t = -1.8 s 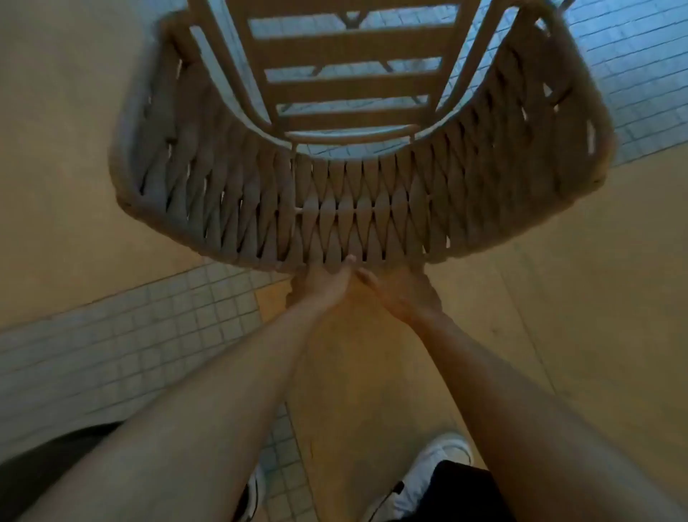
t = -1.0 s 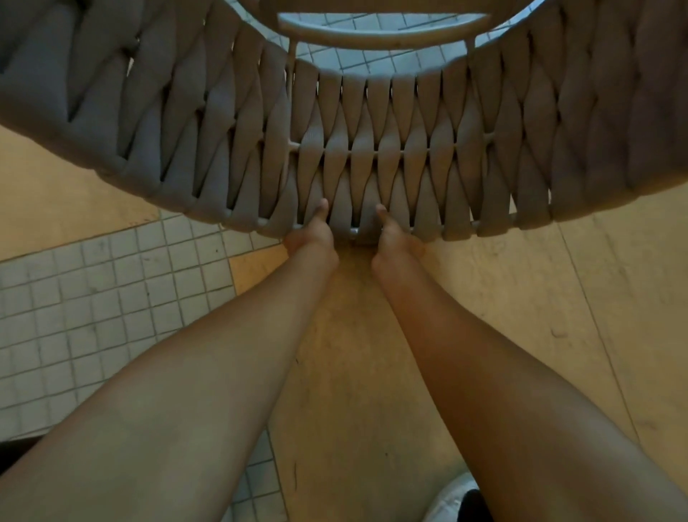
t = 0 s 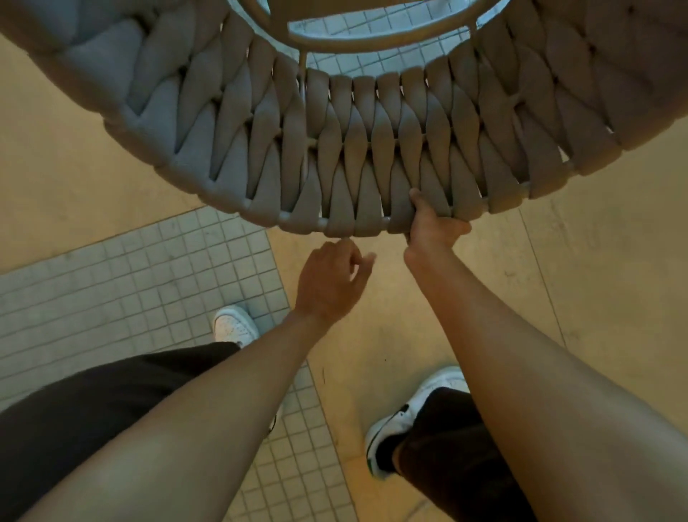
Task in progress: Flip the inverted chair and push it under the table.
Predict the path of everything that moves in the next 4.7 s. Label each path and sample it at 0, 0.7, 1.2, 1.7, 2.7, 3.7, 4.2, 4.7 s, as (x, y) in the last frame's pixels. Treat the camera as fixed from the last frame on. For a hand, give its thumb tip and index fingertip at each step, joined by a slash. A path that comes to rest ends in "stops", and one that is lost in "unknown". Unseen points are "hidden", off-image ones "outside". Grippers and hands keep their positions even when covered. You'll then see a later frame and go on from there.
woven chair with bare slatted seat: (376, 59) outside outside outside outside outside outside outside
left hand: (374, 253)/(357, 262) (307, 223)/(341, 129) outside outside unknown
right hand: (405, 193)/(447, 211) (416, 173)/(471, 199) outside outside outside outside outside unknown

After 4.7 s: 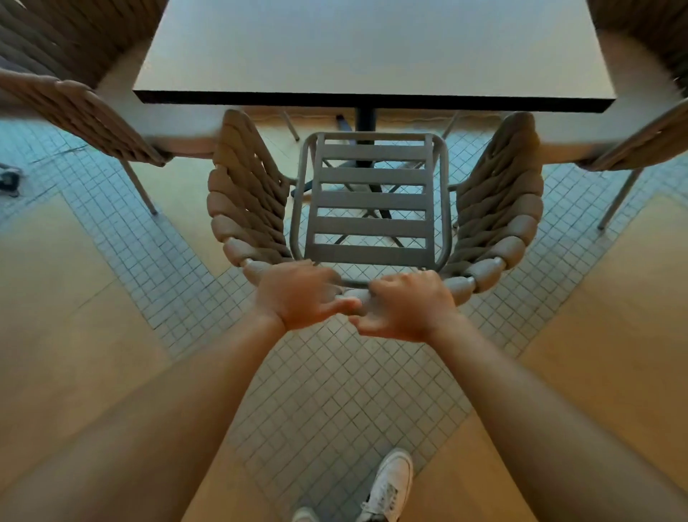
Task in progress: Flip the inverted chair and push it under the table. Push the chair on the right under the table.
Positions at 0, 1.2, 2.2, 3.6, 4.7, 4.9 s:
left hand: (355, 294)/(336, 276) (306, 278)/(236, 285) (356, 279)/(327, 245) outside outside outside
right hand: (350, 315)/(379, 299) (403, 289)/(491, 282) (436, 304)/(497, 264) outside outside outside

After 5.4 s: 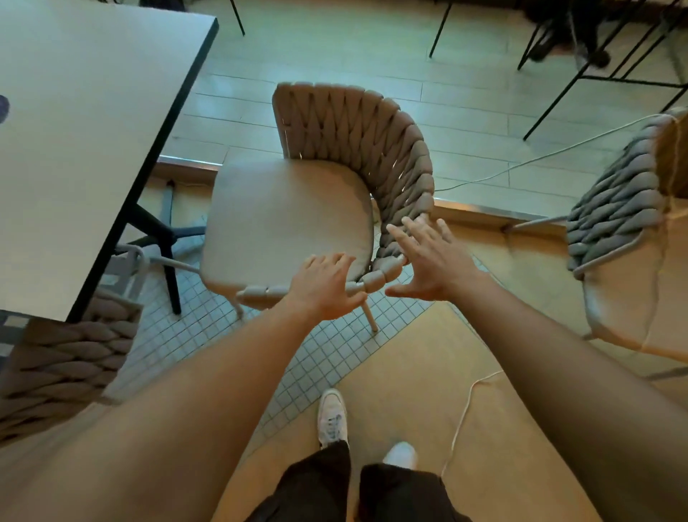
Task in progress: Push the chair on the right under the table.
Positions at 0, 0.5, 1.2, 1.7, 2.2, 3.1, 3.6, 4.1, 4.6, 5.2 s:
woven chair with seat cushion: (306, 215) (306, 215) (286, 212) (270, 212) (259, 199) (250, 191) (253, 189) (249, 182) (255, 179) (265, 178)
left hand: (367, 291)/(353, 254) (398, 282)/(375, 259) (364, 283)/(355, 272) (333, 289)/(322, 274) (343, 262)/(325, 242) (331, 239)/(314, 238) (330, 240)/(318, 236) (333, 237)/(316, 240) (354, 217)/(329, 216) (347, 224)/(327, 223)
right hand: (382, 289)/(390, 221) (407, 275)/(377, 231) (379, 268)/(376, 253) (350, 273)/(349, 259) (338, 256)/(332, 244) (333, 235)/(334, 219) (344, 212)/(342, 203) (347, 212)/(345, 203) (342, 211)/(336, 205) (350, 212)/(342, 203)

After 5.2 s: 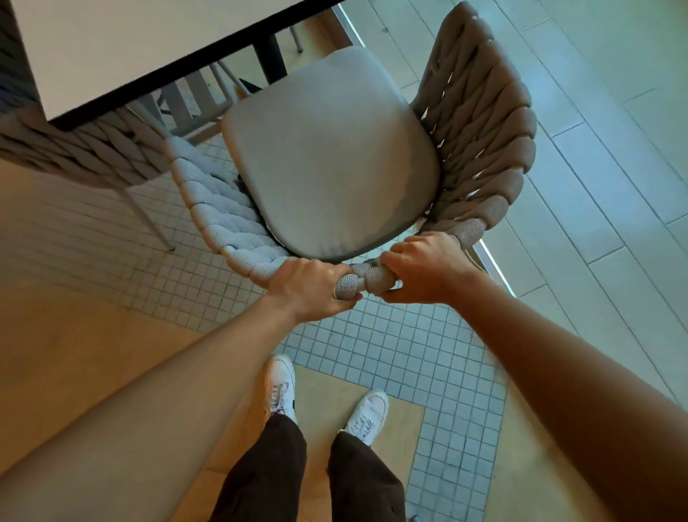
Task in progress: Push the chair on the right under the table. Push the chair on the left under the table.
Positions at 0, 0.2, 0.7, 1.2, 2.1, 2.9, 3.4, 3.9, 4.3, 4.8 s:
woven chair with seat cushion: (342, 159) (340, 157) (334, 153) (333, 154) (328, 164) (346, 166) stops
left hand: (360, 293)/(351, 265) (357, 292)/(351, 267) (357, 269)/(338, 237) (289, 263)/(226, 267) (280, 266)/(213, 268) (259, 302)/(231, 253) (154, 274)/(160, 229) outside outside outside
right hand: (376, 285)/(389, 264) (388, 278)/(408, 252) (382, 250)/(395, 215) (437, 225)/(506, 199) (429, 239)/(497, 218) (305, 281)/(344, 264) (166, 290)/(231, 266) outside/(4, 175) outside outside

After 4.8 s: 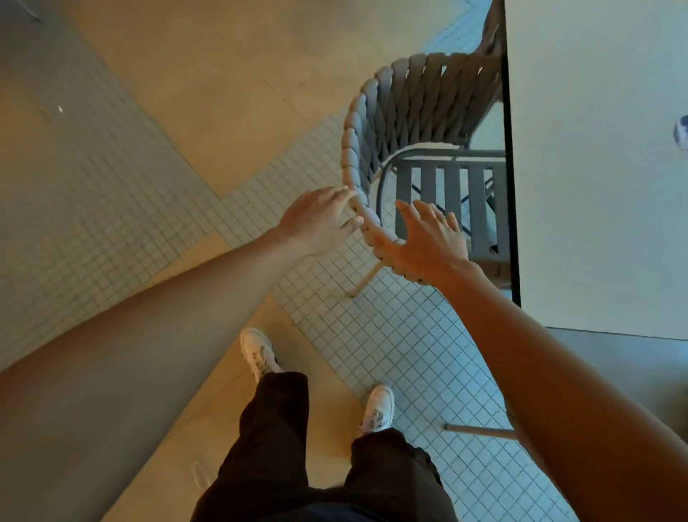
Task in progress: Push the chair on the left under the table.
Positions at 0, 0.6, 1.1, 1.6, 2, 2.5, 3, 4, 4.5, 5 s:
woven chair with seat cushion: (491, 30) (491, 30) (491, 30) (491, 30) (491, 30) (491, 30) (491, 30) (491, 30) (491, 30) (571, 13)
left hand: (363, 217)/(352, 188) (281, 112)/(288, 88) (295, 30)/(304, 15) outside outside outside outside outside outside outside
right hand: (374, 232)/(400, 198) (286, 122)/(328, 104) (302, 42)/(343, 35) outside outside outside outside outside outside outside

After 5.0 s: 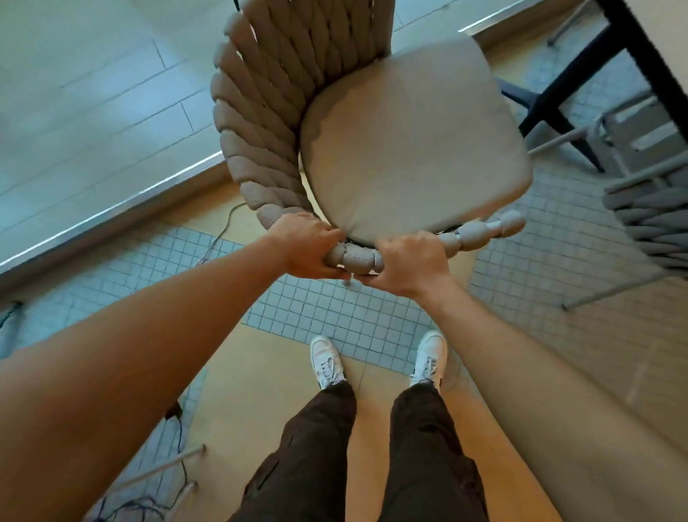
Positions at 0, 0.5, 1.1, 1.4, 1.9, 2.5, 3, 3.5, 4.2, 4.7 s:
woven chair with seat cushion: (392, 145) (402, 125) (404, 124) (411, 123) (416, 125) (422, 132) (429, 122) (423, 124) (436, 121) (443, 117)
left hand: (351, 274)/(336, 243) (388, 256)/(353, 230) (326, 238)/(327, 201) (337, 226)/(329, 196) (324, 190)/(269, 158) (343, 207)/(338, 207) (359, 199)/(348, 196) (370, 242)/(386, 209) (383, 232)/(393, 201) (386, 224)/(392, 196)
right hand: (358, 275)/(389, 255) (387, 252)/(423, 233) (355, 244)/(396, 238) (369, 224)/(413, 230) (420, 216)/(419, 233) (442, 235)/(509, 243) (456, 225)/(520, 231) (457, 219)/(476, 214) (429, 203)/(442, 186) (419, 205)/(443, 221)

